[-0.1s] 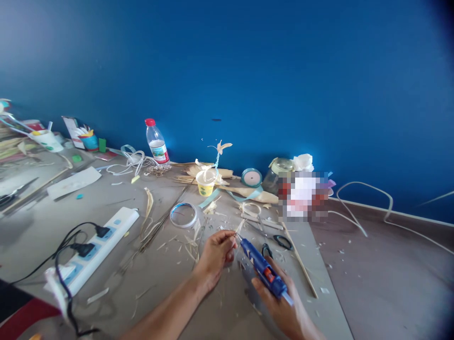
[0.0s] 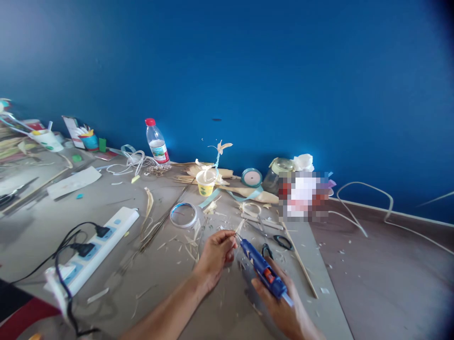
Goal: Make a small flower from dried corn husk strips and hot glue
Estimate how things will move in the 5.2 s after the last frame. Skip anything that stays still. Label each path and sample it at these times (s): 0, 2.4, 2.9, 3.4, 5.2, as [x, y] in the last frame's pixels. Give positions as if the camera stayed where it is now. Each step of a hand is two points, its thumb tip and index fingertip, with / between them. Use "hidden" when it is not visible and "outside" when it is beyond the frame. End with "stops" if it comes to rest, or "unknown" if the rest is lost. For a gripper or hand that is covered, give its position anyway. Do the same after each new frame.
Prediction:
blue hot glue gun: [263, 269] [264, 270] hidden hidden [330, 299]

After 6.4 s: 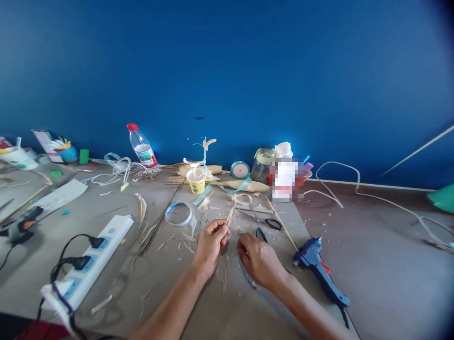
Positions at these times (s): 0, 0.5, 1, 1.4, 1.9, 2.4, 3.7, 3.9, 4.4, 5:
small corn husk flower piece: [230, 216] [231, 218] [232, 221] [235, 221] [238, 223] [240, 224] [236, 229] [236, 229] [233, 220] [233, 216]
left hand: [231, 225]/[231, 225] [232, 227]/[231, 227] [233, 227]/[233, 228] [236, 229]/[236, 228] [237, 231]/[236, 232] [240, 232]/[239, 234] [237, 230]/[240, 230] [238, 230]/[240, 231] [236, 228]/[235, 230] [232, 225]/[233, 226]
right hand: [245, 247]/[241, 252] [254, 224]/[261, 225] [246, 220]/[253, 218] [240, 224]/[246, 224] [242, 224]/[246, 223] [241, 225]/[240, 226] [240, 227]/[239, 233] [240, 227]/[239, 233] [258, 217]/[259, 210] [293, 196]/[287, 184]

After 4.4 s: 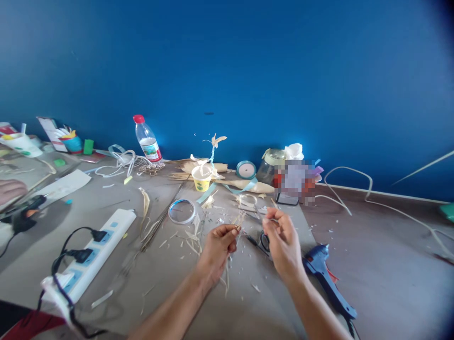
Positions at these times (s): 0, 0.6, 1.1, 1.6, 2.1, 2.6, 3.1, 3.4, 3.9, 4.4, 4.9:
right hand: [267, 220]/[268, 213] [302, 200]/[296, 187] [305, 194]/[299, 183] [291, 205]/[287, 194] [294, 196]/[295, 182] [291, 198]/[291, 183] [283, 198]/[279, 188] [255, 217]/[250, 213] [243, 224]/[238, 221] [246, 228]/[240, 232] [247, 228]/[239, 232]

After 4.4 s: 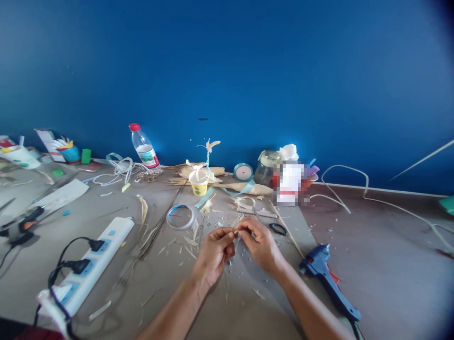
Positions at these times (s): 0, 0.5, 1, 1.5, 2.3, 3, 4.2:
right hand: [242, 231]/[237, 235] [244, 231]/[236, 236] [244, 229]/[240, 222] [235, 231]/[236, 233] [237, 230]/[238, 232] [241, 225]/[243, 232] [243, 226]/[241, 222]

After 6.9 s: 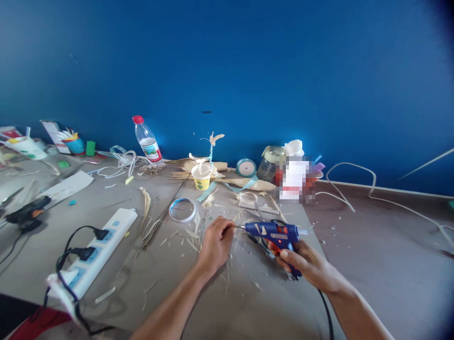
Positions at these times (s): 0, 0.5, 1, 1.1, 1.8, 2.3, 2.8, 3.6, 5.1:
blue hot glue gun: [278, 238] [279, 238] [277, 238] [277, 238] [284, 238] [295, 242] [324, 273] [329, 278] [329, 278]
small corn husk flower piece: [235, 226] [236, 227] [235, 226] [235, 226] [236, 221] [236, 218] [236, 218] [237, 219] [254, 216]
left hand: [233, 228]/[238, 234] [232, 228]/[238, 233] [232, 228]/[237, 234] [231, 228]/[237, 234] [233, 227]/[234, 231] [235, 223]/[232, 228] [238, 225]/[232, 231] [237, 223]/[235, 232] [245, 234]/[235, 208]
right hand: [281, 249]/[271, 251] [282, 251]/[273, 251] [280, 251]/[272, 255] [280, 251]/[272, 252] [291, 253]/[274, 251] [296, 260]/[292, 242] [327, 291]/[327, 272] [237, 227]/[236, 226] [250, 220]/[250, 226]

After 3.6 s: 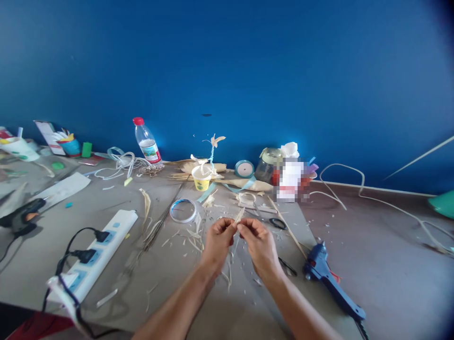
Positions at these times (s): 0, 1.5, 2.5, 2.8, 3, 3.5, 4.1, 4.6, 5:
small corn husk flower piece: [238, 218] [255, 214] [247, 216] stops
left hand: [239, 222]/[237, 230] [247, 232]/[237, 207] [240, 228]/[243, 224] [237, 228]/[245, 223] [237, 229]/[246, 223] [237, 229]/[249, 224] [238, 229]/[246, 225] [238, 228]/[233, 221] [239, 228]/[243, 221]
right hand: [239, 225]/[238, 225] [251, 219]/[251, 224] [244, 222]/[245, 227] [243, 224]/[245, 229] [243, 223]/[245, 229] stops

